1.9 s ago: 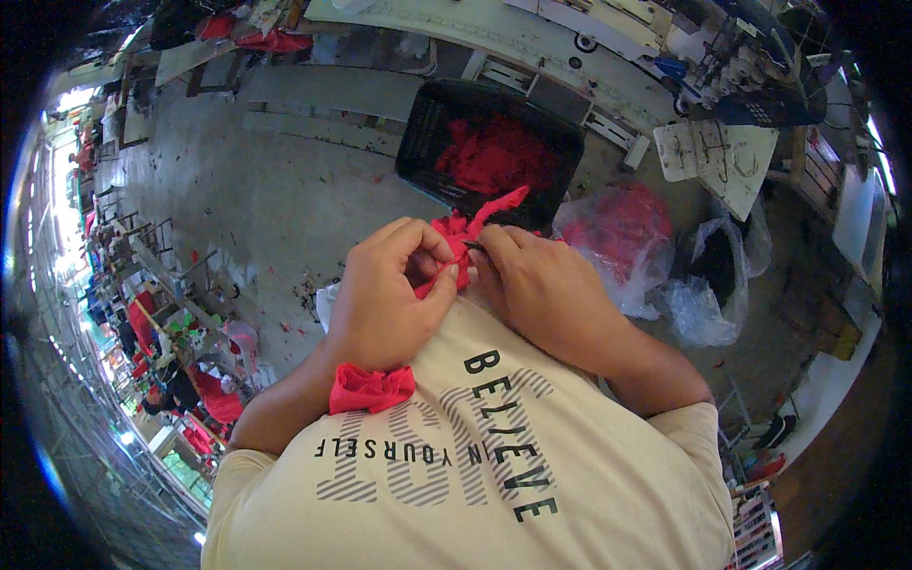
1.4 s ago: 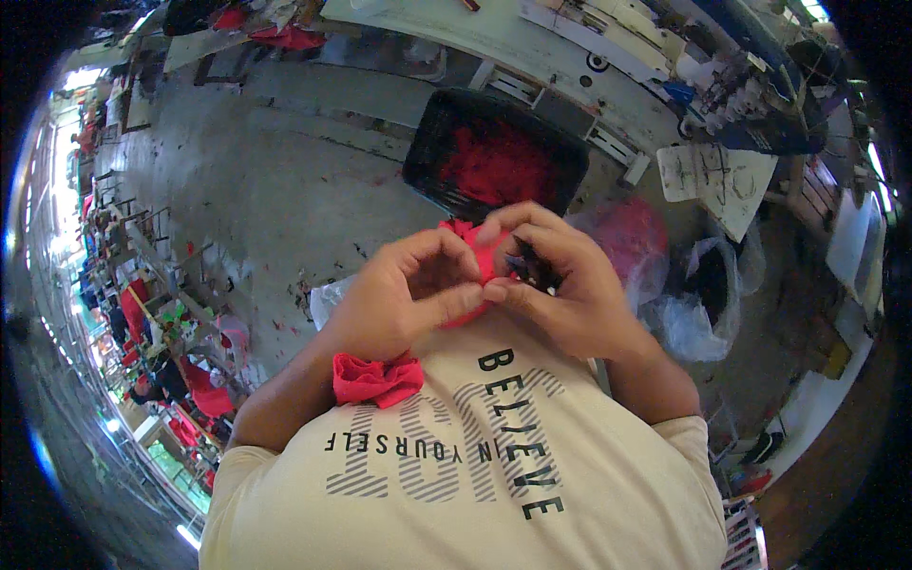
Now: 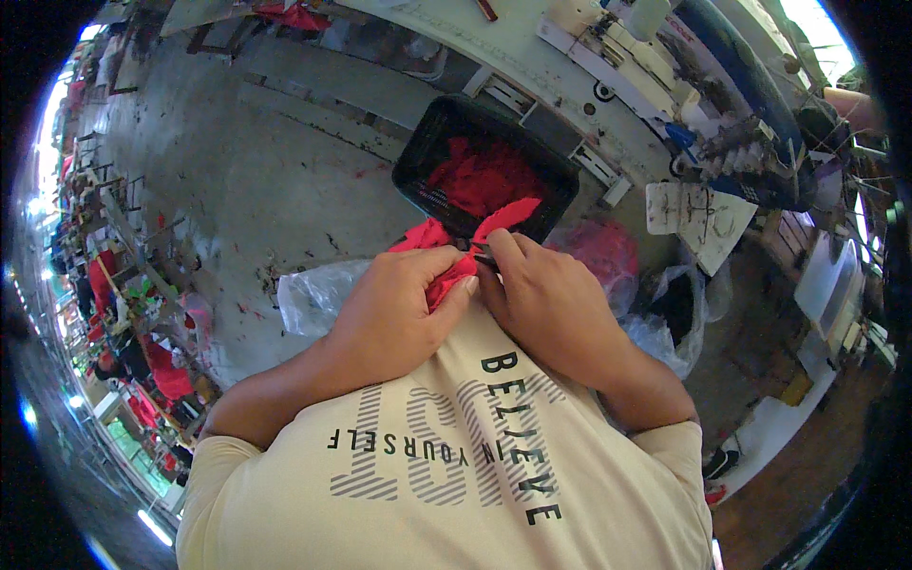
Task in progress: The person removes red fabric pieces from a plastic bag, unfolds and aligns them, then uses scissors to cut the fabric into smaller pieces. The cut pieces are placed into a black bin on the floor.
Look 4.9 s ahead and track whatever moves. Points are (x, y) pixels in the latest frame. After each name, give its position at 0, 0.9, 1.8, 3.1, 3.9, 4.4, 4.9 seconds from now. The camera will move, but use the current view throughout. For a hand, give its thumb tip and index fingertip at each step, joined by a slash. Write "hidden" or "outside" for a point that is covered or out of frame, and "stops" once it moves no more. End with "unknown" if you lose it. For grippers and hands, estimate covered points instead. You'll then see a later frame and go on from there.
chain of red fabric pieces: (456, 271) (424, 292) (438, 212) (441, 303) (432, 301) (429, 302) (417, 317)
black thread snips: (486, 258) (494, 263) (659, 87) (504, 312) (496, 292) (494, 265) (570, 261)
left hand: (470, 286)/(461, 276) (453, 330)/(462, 297) (416, 252)/(426, 232) (422, 362)/(429, 332) (423, 356)/(429, 327) (422, 346)/(428, 310) (427, 330)/(414, 296)
right hand: (488, 273)/(507, 260) (457, 276)/(470, 258) (602, 86)/(610, 86) (511, 326)/(506, 293) (494, 305)/(493, 265) (492, 282)/(494, 246) (514, 266)/(514, 257)

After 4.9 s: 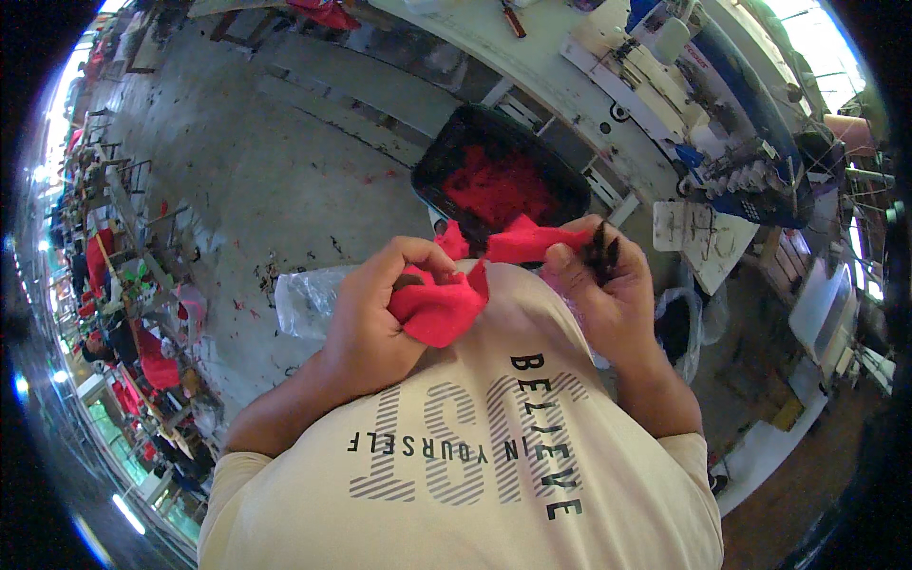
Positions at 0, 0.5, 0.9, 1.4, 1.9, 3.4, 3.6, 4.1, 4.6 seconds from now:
chain of red fabric pieces: (449, 299) (435, 286) (418, 295) (437, 332) (437, 330) (499, 250) (512, 229) (542, 195) (566, 183)
black thread snips: (600, 252) (592, 251) (520, 287) (499, 295) (487, 287) (577, 232) (614, 209) (725, 123) (774, 69)
left hand: (457, 315)/(448, 278) (401, 257)/(455, 264) (390, 280)/(456, 291) (455, 354)/(487, 319) (454, 359)/(480, 318) (480, 251)/(486, 243) (479, 269)/(488, 239) (518, 247)/(533, 214) (542, 203)/(536, 176)
right hand: (548, 254)/(547, 247) (550, 252)/(552, 249) (515, 307)/(524, 270) (493, 313)/(510, 289) (497, 312)/(502, 284) (546, 235)/(534, 241) (584, 208)/(565, 210) (690, 103)/(678, 120) (739, 50)/(729, 61)

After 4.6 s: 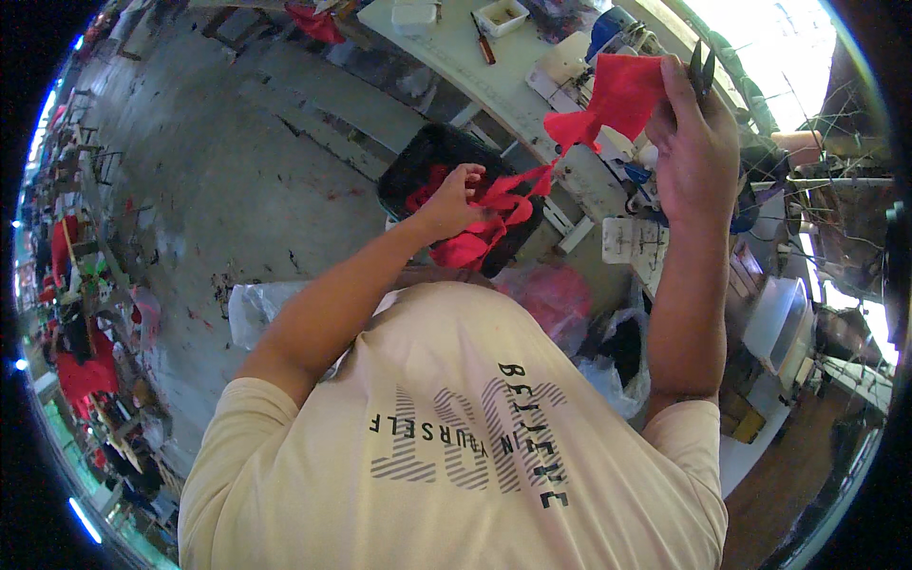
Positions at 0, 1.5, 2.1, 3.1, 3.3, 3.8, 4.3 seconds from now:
chain of red fabric pieces: (520, 185) (276, 171) (272, 164) (199, 165) (296, 220) (295, 258) (293, 232)
black thread snips: (700, 74) (852, 153) (807, 187) hidden hidden (304, 183) (383, 232)
left hand: (497, 212)/(492, 188) (219, 173)/(243, 169) (209, 143)/(227, 147) (161, 137)/(167, 118) (211, 206)/(226, 193) (300, 258)/(294, 173) (285, 185)/(289, 176)
right hand: (669, 61)/(662, 72) (812, 110)/(791, 110) (755, 157)/(746, 150) (794, 227)/(859, 175) (644, 167)/(678, 79) (272, 207)/(297, 202) (346, 253)/(352, 219)

